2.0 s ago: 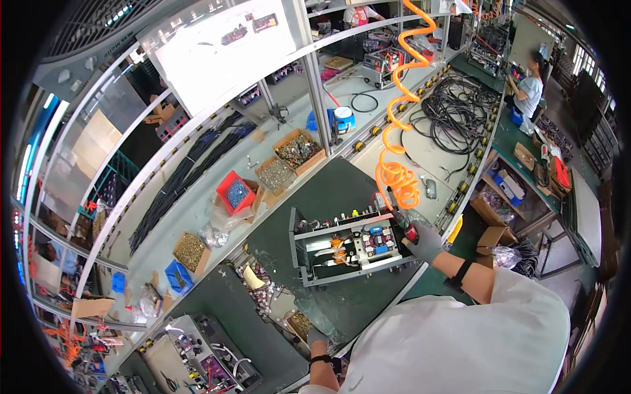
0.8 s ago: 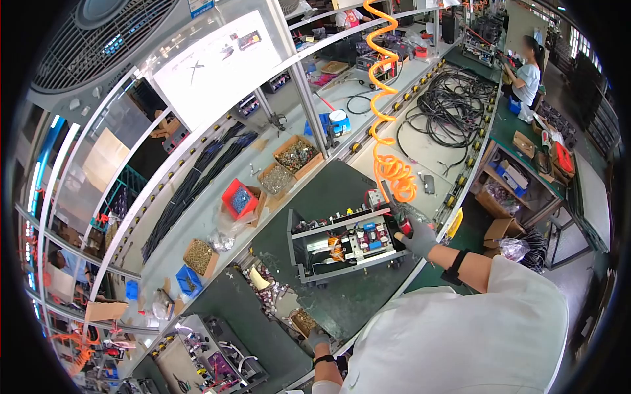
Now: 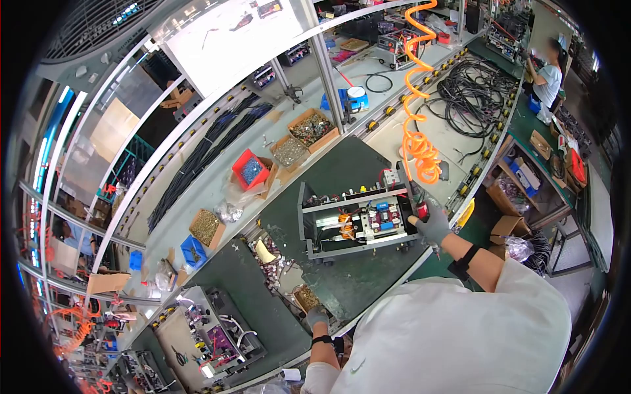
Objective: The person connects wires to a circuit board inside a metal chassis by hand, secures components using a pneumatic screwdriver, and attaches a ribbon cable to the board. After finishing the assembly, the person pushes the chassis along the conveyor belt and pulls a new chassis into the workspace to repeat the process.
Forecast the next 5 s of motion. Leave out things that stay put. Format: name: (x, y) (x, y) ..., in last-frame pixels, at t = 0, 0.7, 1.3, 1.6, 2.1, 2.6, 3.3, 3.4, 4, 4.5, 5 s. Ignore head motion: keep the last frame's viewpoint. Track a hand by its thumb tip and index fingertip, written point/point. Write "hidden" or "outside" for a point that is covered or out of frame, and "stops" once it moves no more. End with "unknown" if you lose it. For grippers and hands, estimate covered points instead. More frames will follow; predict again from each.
red pneumatic screwdriver: (421, 209) (440, 191) (437, 198) (433, 197) (435, 197) (439, 192) (401, 187) (396, 190) (380, 208) (372, 200) (366, 208)
left hand: (322, 310)/(318, 307) (367, 249)/(369, 241) (381, 237)/(388, 242) (376, 237)/(387, 236) (354, 232)/(349, 229) (348, 231)/(346, 235) (359, 236)/(357, 236) (360, 236)/(357, 236) (361, 235)/(360, 234) (350, 235)/(350, 232) (352, 238)/(353, 234)
right hand: (412, 220)/(425, 201) (462, 168)/(443, 153) (445, 185)/(433, 172) (437, 185)/(425, 172) (438, 182)/(431, 175) (436, 178)/(435, 164) (391, 184)/(393, 169) (385, 185)/(388, 170) (363, 220)/(362, 202) (355, 210)/(355, 193) (351, 216)/(353, 200)

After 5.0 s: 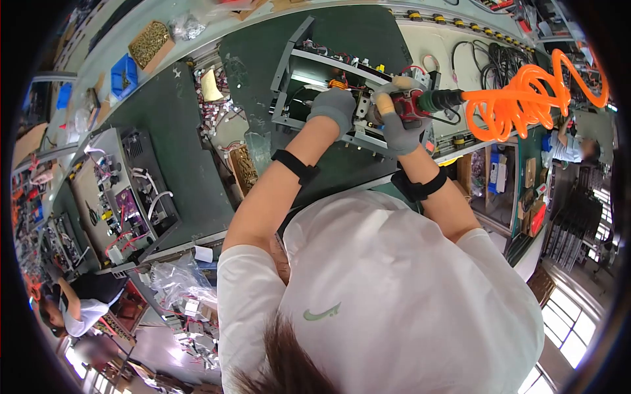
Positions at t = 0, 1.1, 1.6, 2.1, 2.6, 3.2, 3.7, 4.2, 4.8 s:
red pneumatic screwdriver: (406, 105) (403, 102) (401, 108) (401, 107) (458, 151) (464, 166) (469, 160) (494, 168) (509, 178)
left hand: (340, 117)/(343, 112) (343, 116)/(343, 111) (344, 121)/(344, 116) (338, 105)/(334, 97) (252, 158)/(247, 153) (264, 169)/(263, 167) (251, 178)/(246, 173) (292, 141)/(310, 149) (403, 150)/(407, 161)
right hand: (378, 100)/(396, 83) (373, 96)/(387, 84) (371, 101)/(385, 89) (374, 102)/(385, 88) (434, 136)/(436, 130) (449, 154)/(455, 139) (451, 152)/(466, 139) (517, 164)/(523, 140) (529, 177)/(534, 148)

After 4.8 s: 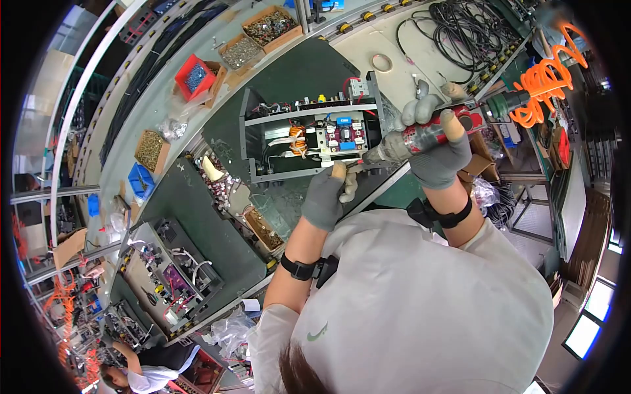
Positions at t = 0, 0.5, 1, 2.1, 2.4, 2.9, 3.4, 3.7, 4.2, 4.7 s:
red pneumatic screwdriver: (430, 133) (433, 127) (441, 123) (378, 99) (372, 102) (355, 108) (347, 115) (344, 112) (388, 103) (430, 120)
left hand: (339, 163)/(356, 168) (345, 152)/(358, 154) (320, 118)/(308, 126) (329, 138)/(322, 134) (320, 127)/(334, 121) (318, 127)/(324, 128) (313, 129)/(315, 126) (313, 129)/(323, 124) (319, 135)/(326, 125) (346, 144)/(355, 143)
right hand: (451, 117)/(441, 85) (459, 107)/(435, 110) (465, 104)/(442, 106) (368, 88)/(371, 75) (353, 100)/(360, 81) (331, 117)/(337, 94) (323, 123)/(325, 104) (321, 122)/(325, 106) (367, 100)/(377, 77) (439, 105)/(424, 102)

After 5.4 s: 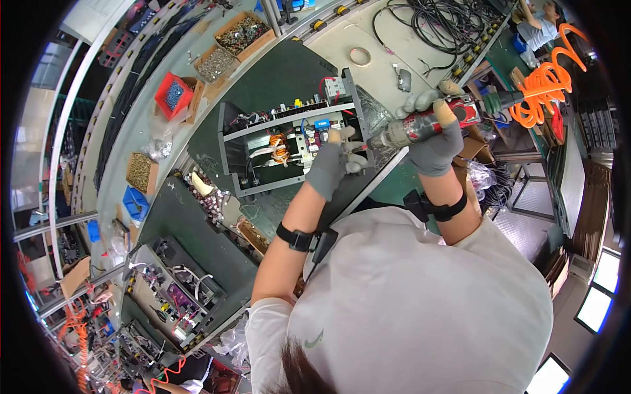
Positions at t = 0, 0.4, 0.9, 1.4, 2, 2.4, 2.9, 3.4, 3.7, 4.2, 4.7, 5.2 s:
red pneumatic screwdriver: (431, 123) (441, 110) (415, 98) (391, 105) (371, 111) (362, 108) (360, 114) (394, 74) (377, 78) (364, 76) (383, 133) (407, 144)
metal chassis with circuit boards: (294, 141) (294, 141) (294, 141) (294, 141) (294, 141) (294, 141) (294, 141) (294, 141) (297, 141) (299, 145) (268, 131) (273, 118)
dark green conveyor pallet: (284, 149) (284, 149) (284, 149) (284, 149) (284, 149) (284, 149) (284, 149) (284, 149) (284, 149) (284, 149) (284, 149) (300, 133)
left hand: (333, 125)/(356, 131) (357, 115)/(355, 124) (343, 124)/(335, 125) (332, 119)/(331, 115) (333, 114)/(339, 93) (339, 118)/(344, 92) (336, 111)/(342, 94) (250, 137)/(230, 123) (233, 162)/(222, 156) (230, 157)/(227, 160) (217, 171)/(199, 163) (219, 163)/(193, 155)
right hand: (442, 106)/(441, 84) (446, 96)/(452, 81) (400, 89)/(409, 77) (372, 100)/(381, 84) (346, 116)/(354, 95) (334, 117)/(339, 98) (332, 121)/(338, 108) (370, 74)/(378, 60) (362, 90)/(372, 91) (350, 89)/(357, 76) (364, 153)/(367, 136) (389, 152)/(399, 139)

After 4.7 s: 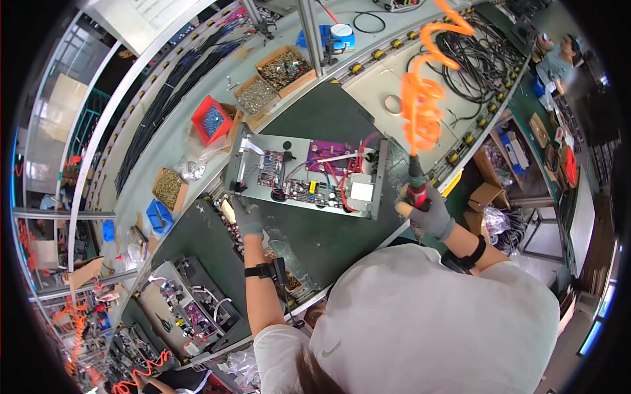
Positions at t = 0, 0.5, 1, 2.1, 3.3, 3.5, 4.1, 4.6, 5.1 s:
red pneumatic screwdriver: (417, 194) (434, 201) (459, 222) (401, 207) (376, 238) (385, 235) (441, 218) (465, 205) (444, 207)
metal chassis with circuit boards: (308, 175) (319, 167) (406, 120) (496, 90) stops
metal chassis with circuit boards: (193, 307) (193, 307) (193, 307) (193, 307) (191, 310) (199, 307) (284, 248) (349, 177) (353, 175)
dark green conveyor pallet: (321, 190) (336, 179) (386, 148) (462, 90) stops
dark green conveyor pallet: (212, 279) (212, 279) (212, 279) (212, 279) (215, 297) (222, 294) (299, 239) (352, 185) (350, 180)
left hand: (253, 205)/(235, 194) (258, 200)/(232, 188) (338, 144)/(307, 113) (310, 307)/(300, 307) (195, 344)/(194, 343) (203, 341)/(204, 342) (297, 302)/(290, 304) (373, 234)/(355, 230) (375, 232)/(357, 227)
right hand: (400, 211)/(403, 195) (419, 209)/(428, 196) (447, 229)/(453, 220) (393, 221)/(393, 208) (363, 252)/(365, 238) (372, 249)/(376, 233) (431, 228)/(438, 216) (453, 209)/(459, 199) (436, 213)/(441, 205)

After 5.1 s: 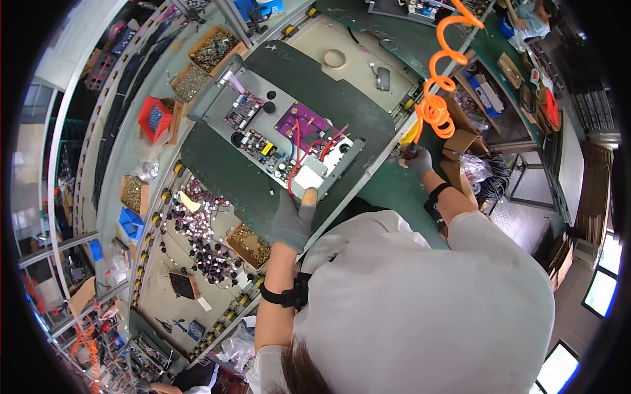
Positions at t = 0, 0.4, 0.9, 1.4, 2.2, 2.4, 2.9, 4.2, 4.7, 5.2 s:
metal chassis with circuit boards: (278, 134) (281, 134) (268, 152) (265, 159) (269, 153) (273, 152) (263, 154) stops
dark green conveyor pallet: (286, 141) (262, 158) stops
white-purple ribbon cable: (235, 83) (235, 83) (235, 83) (225, 101) (229, 102) (231, 97) (226, 98) stops
left hand: (311, 191)/(295, 189) (323, 208)/(308, 204) (296, 235)/(288, 226) (292, 243)/(282, 236) (294, 239)/(285, 234) (295, 238)/(285, 233) (257, 228)/(253, 222) (222, 111)/(218, 122) (217, 107)/(210, 107) (220, 101)/(217, 109)
right hand: (400, 161)/(405, 152) (406, 167)/(408, 166) (319, 109)/(319, 104) (234, 104)/(231, 96) (241, 106)/(240, 103) (239, 107)/(236, 104) (232, 112)/(239, 101) (223, 109)/(242, 105) (233, 106)/(237, 103) (235, 103)/(236, 104)

